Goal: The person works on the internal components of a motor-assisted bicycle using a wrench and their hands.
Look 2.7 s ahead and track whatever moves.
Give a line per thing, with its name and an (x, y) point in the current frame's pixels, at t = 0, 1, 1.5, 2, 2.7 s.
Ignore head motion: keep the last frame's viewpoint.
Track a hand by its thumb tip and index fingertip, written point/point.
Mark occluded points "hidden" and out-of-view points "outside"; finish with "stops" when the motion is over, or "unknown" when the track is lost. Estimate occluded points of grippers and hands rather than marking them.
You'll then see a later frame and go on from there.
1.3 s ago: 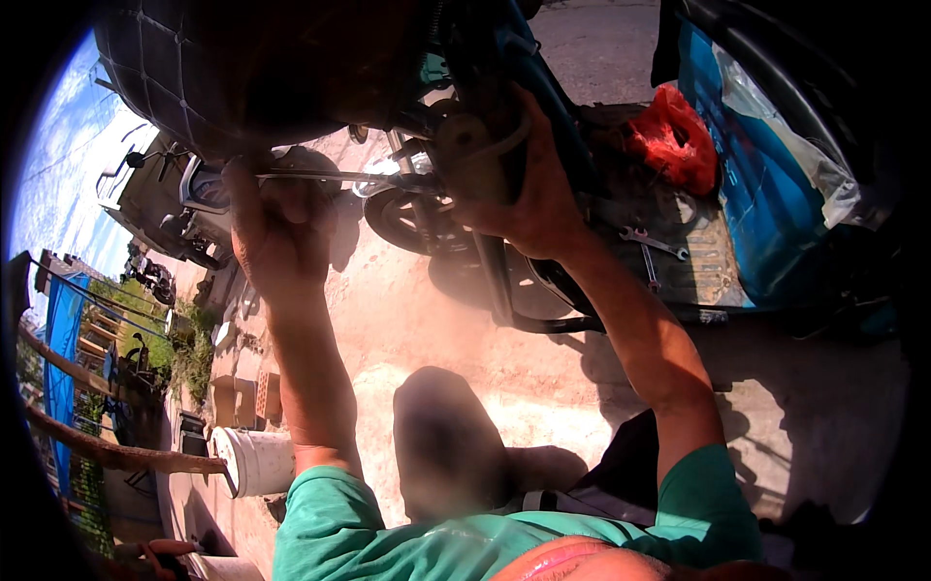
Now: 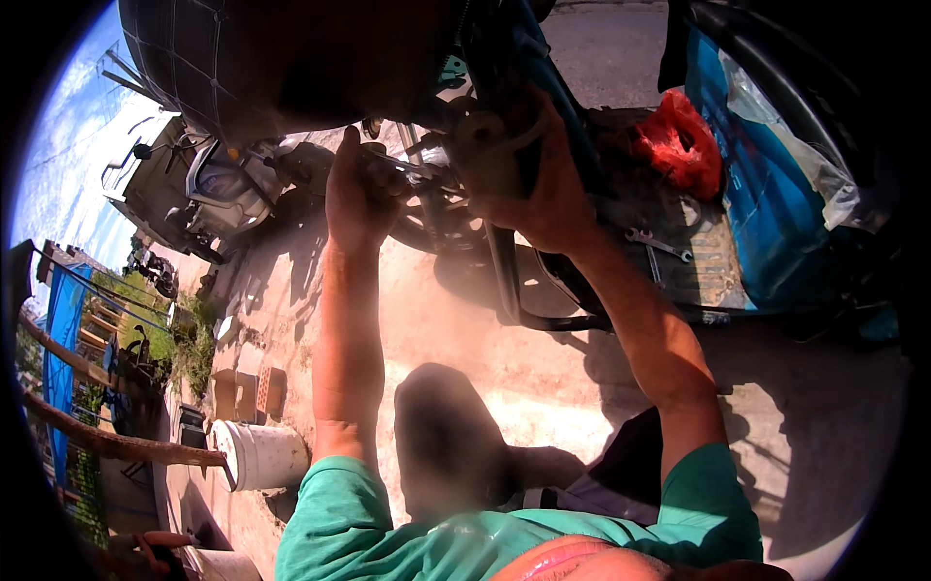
long silver combination wrench: (404, 167) (401, 170) (462, 269) (404, 172) (358, 211)
left hand: (355, 140)/(375, 154) (351, 160)/(375, 151) (490, 361)/(477, 290) (351, 156)/(371, 158) (297, 286)/(328, 204)

